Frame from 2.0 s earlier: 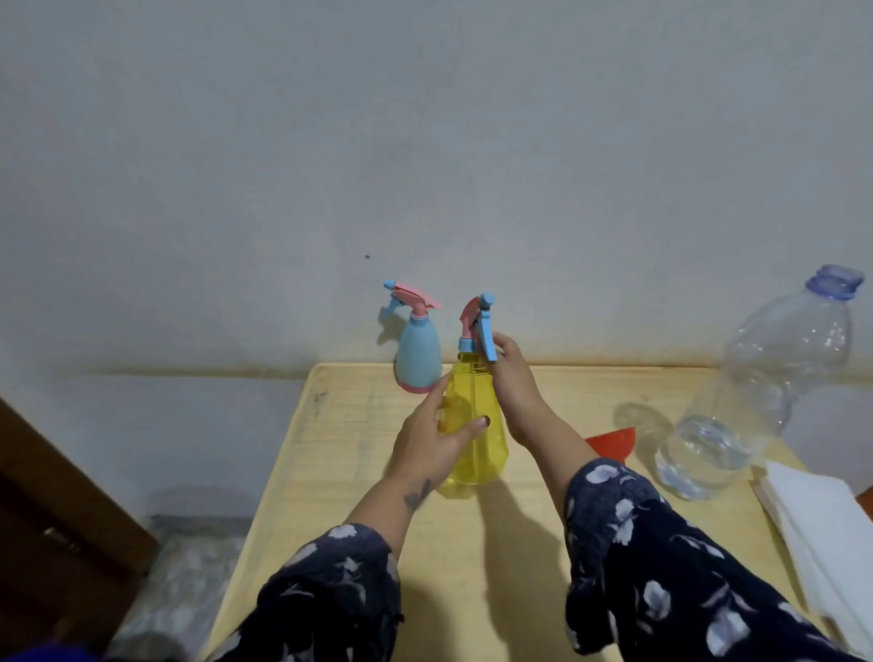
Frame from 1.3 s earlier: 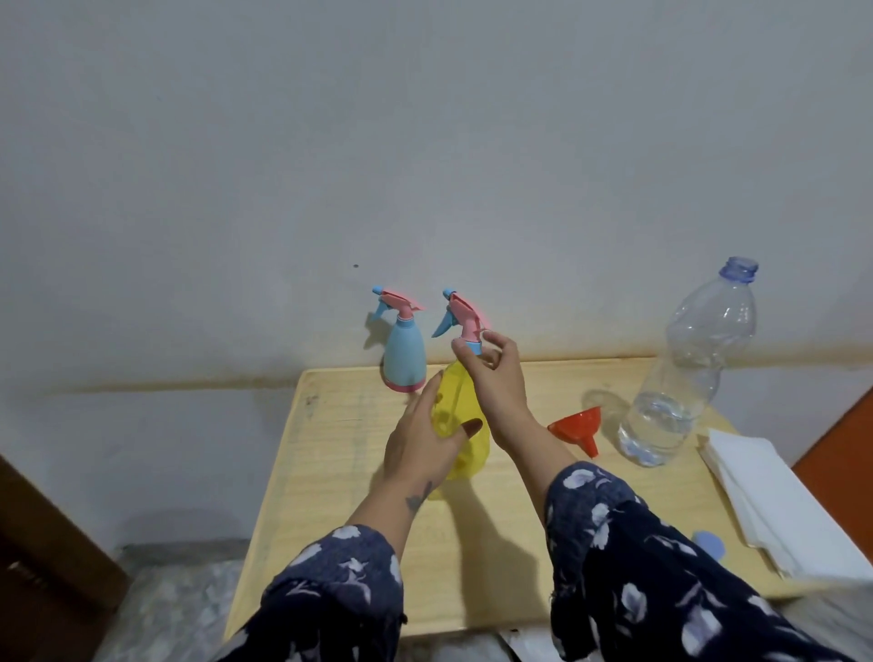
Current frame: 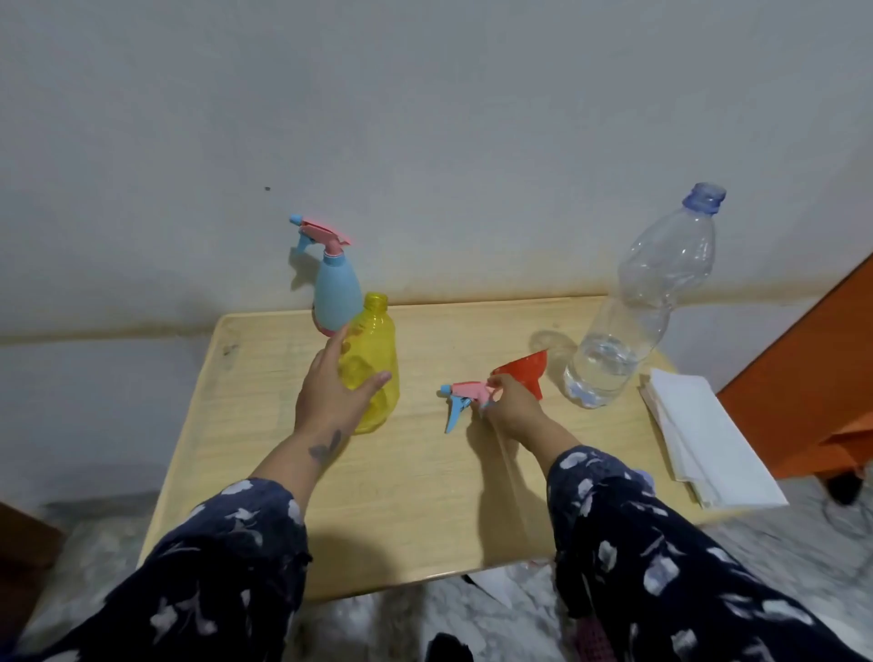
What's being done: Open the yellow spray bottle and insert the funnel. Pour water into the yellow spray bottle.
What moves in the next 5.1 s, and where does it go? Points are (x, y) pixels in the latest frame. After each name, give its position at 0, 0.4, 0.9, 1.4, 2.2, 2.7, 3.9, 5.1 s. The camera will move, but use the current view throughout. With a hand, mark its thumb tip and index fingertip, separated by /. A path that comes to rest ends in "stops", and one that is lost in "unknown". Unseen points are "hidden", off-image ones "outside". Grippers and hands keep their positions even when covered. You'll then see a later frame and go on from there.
yellow spray bottle: (371, 366) (390, 360) (400, 370) (399, 380) stops
red funnel: (524, 371) (523, 368) (516, 360) (430, 285) (397, 315) stops
clear plastic water bottle: (644, 300) (644, 300) (644, 300) (644, 300) (644, 300) (644, 300) (565, 354) (593, 309)
left hand: (386, 370)/(350, 322) (406, 363)/(365, 320) (411, 379)/(373, 331) (415, 400)/(375, 353) (412, 404)/(371, 359) (424, 396)/(361, 339) (417, 374)/(378, 341) (414, 375)/(380, 339)
right hand: (481, 402)/(490, 382) (520, 379)/(546, 357) (508, 360)/(542, 337) (428, 290)/(466, 267) (460, 379)/(492, 327) (610, 350)/(694, 309) (537, 360)/(511, 247) (556, 310)/(487, 248)

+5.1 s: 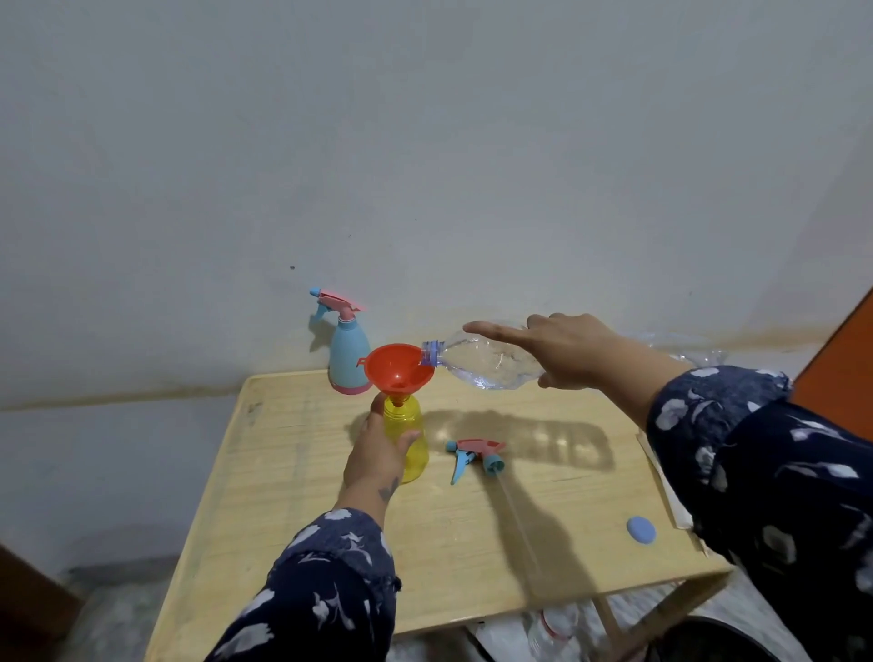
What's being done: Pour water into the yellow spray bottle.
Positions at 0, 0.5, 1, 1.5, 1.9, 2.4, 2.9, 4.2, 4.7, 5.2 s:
yellow spray bottle: (405, 434) (405, 433) (404, 434) (404, 434) (402, 435) (402, 435) (404, 436) (411, 423) (415, 423) (426, 422)
red funnel: (398, 370) (398, 370) (398, 370) (398, 370) (398, 370) (398, 370) (398, 370) (411, 333) (419, 332) (439, 322)
clear plastic water bottle: (566, 359) (579, 347) (575, 355) (559, 395) (621, 356) (628, 347) (622, 346) (623, 336) stops
left hand: (416, 425)/(385, 393) (416, 424)/(387, 392) (417, 424)/(386, 394) (415, 424)/(384, 393) (414, 428)/(382, 404) (414, 429)/(383, 405) (419, 426)/(383, 391) (431, 399)/(401, 368) (433, 398)/(403, 366) (445, 395)/(417, 365)
right hand: (535, 361)/(470, 311) (540, 340)/(472, 305) (542, 356)/(479, 307) (525, 405)/(527, 305) (585, 353)/(661, 291) (594, 347)/(679, 300) (561, 403)/(612, 349) (394, 353)/(433, 308) (402, 352)/(440, 306) (423, 336)/(458, 301)

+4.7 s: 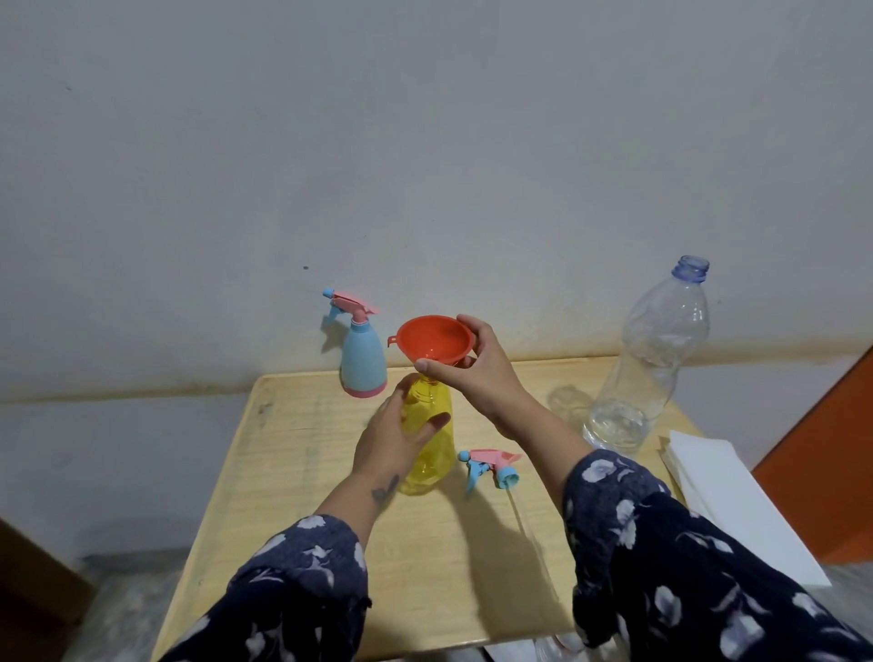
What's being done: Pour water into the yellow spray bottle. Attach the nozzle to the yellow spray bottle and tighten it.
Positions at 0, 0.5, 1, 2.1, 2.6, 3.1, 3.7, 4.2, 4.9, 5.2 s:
yellow spray bottle: (428, 434) (439, 432) (429, 420) (411, 437) (432, 454) (440, 427) (442, 370) (444, 393) (438, 416) (434, 418)
pink and blue spray nozzle with tube: (490, 460) (490, 460) (490, 460) (485, 444) (501, 244) (498, 211) (459, 252) (457, 279) (457, 315) (453, 315)
red funnel: (435, 341) (455, 331) (536, 397) (531, 417) stops
left hand: (448, 408)/(417, 373) (460, 406)/(432, 372) (441, 392)/(409, 365) (427, 408)/(396, 381) (464, 428)/(440, 388) (468, 402)/(442, 359) (468, 335)/(440, 302) (468, 354)/(441, 319) (463, 379)/(432, 343) (462, 379)/(430, 343)
right hand: (417, 363)/(458, 313) (439, 346)/(476, 308) (518, 390)/(561, 384) (489, 455)/(495, 439) (489, 257)/(515, 243) (484, 227)/(514, 208) (463, 288)/(473, 253) (455, 302)/(458, 262) (442, 330)/(444, 281) (435, 330)/(447, 279)

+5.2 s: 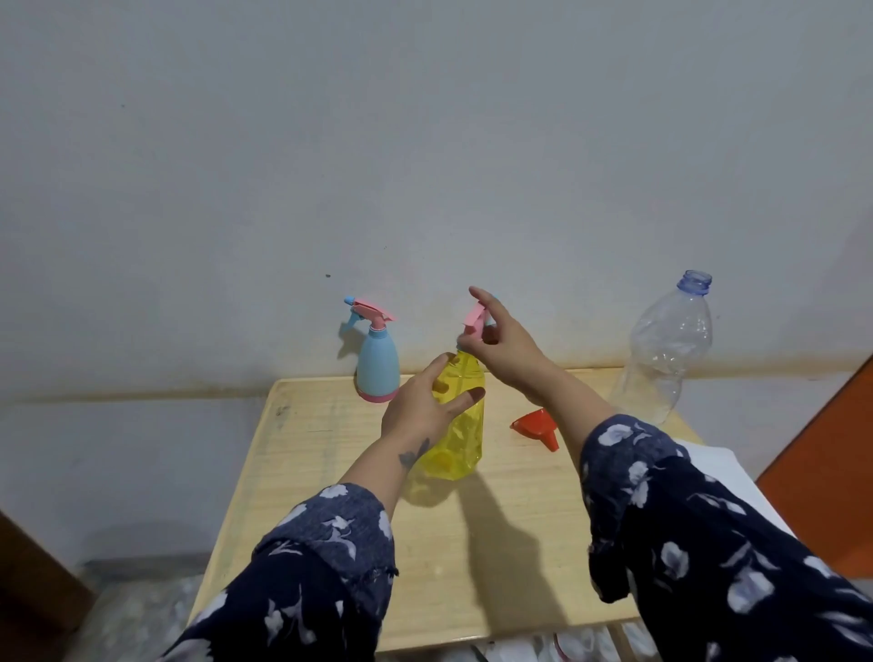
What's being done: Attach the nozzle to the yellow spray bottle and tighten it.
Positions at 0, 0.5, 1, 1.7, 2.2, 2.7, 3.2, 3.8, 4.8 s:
yellow spray bottle: (454, 418) (450, 439) (459, 473) outside outside outside (489, 537) (452, 408) (448, 359)
pink and blue spray nozzle with tube: (475, 321) (462, 340) (473, 373) (651, 627) outside outside (517, 409) (449, 320) (451, 299)
left hand: (482, 381)/(450, 348) (470, 400)/(434, 365) (491, 469)/(442, 411) outside/(438, 627) outside/(422, 655) outside/(408, 638) (515, 544)/(465, 487) (463, 419)/(434, 391) (451, 383)/(420, 355)
right hand: (458, 334)/(468, 287) (445, 365)/(457, 310) (453, 385)/(486, 323) (599, 577)/(593, 553) (577, 622)/(564, 592) (504, 602)/(496, 578) (485, 384)/(486, 363) (435, 391)/(464, 366) (450, 358)/(470, 334)

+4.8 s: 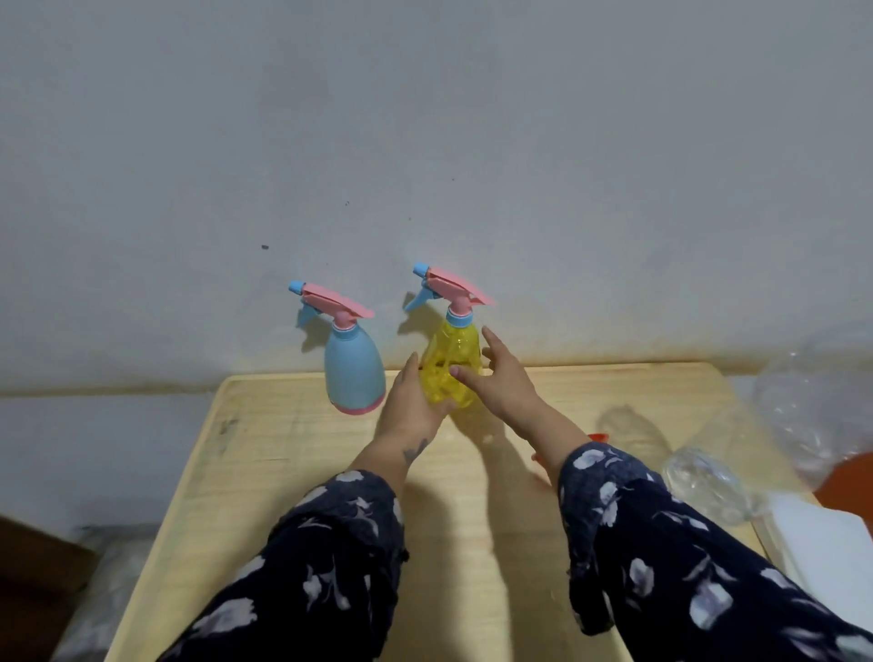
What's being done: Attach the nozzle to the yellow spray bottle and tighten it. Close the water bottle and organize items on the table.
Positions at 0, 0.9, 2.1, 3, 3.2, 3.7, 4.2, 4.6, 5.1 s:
red funnel: (595, 440) (595, 440) (595, 440) (595, 440) (595, 440) (595, 440) (599, 466) (584, 466) (604, 403)
clear plastic water bottle: (771, 423) (771, 423) (781, 431) (792, 436) (784, 436) (798, 444) (795, 429) (786, 418) (817, 398)
left hand: (452, 399)/(412, 353) (852, 490)/(743, 371) (847, 410)/(795, 318) (857, 413)/(800, 319) (845, 410)/(787, 319) outside/(787, 309) (618, 497)/(627, 424) (561, 474)/(624, 447) (636, 427)/(615, 377)
right hand: (451, 369)/(482, 327) outside/(766, 645) outside outside outside outside (723, 478)/(842, 402) (687, 478)/(818, 425) (711, 445)/(851, 400)

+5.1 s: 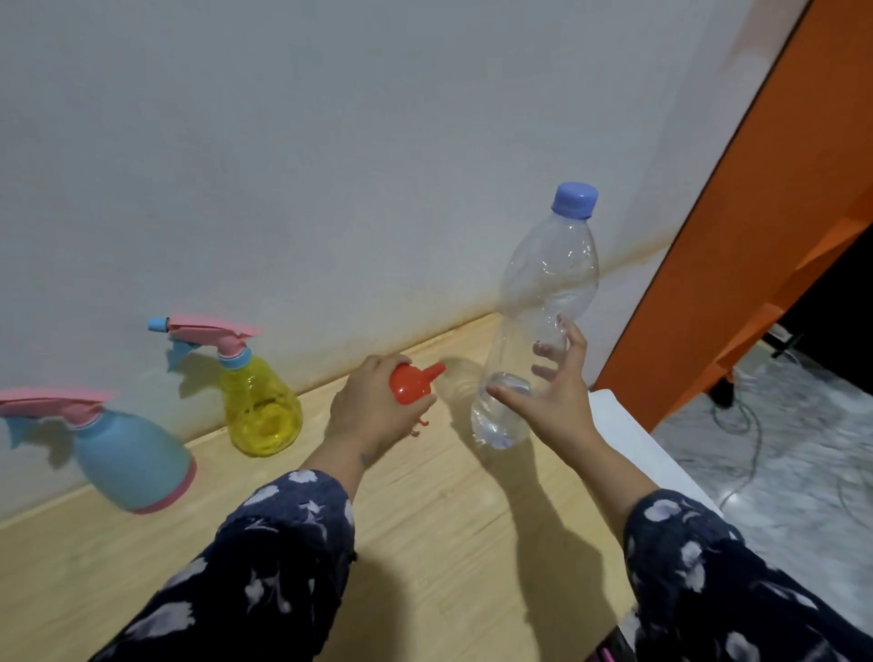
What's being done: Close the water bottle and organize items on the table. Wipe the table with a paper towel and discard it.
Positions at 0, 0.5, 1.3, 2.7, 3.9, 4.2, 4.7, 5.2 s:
red funnel: (411, 384) (434, 354) stops
clear plastic water bottle: (536, 321) (510, 255) (484, 248) stops
blue bottle cap: (574, 199) (528, 156) (503, 145) stops
white paper towel: (641, 450) (641, 450) (641, 450) (641, 450) (652, 471) (654, 468) (644, 467) (591, 450)
left hand: (438, 395)/(412, 357) (448, 349)/(412, 342) (462, 380)/(419, 360) (624, 478)/(595, 438) (639, 438)/(622, 412) (634, 440)/(618, 424) (629, 443)/(619, 428) (528, 422)/(521, 395)
right hand: (487, 386)/(557, 314) (481, 320)/(522, 255) (502, 346)/(525, 294) (677, 462)/(668, 463) (659, 468)/(654, 435) (667, 452)/(653, 438) (639, 433)/(636, 426) (605, 423)/(588, 375)

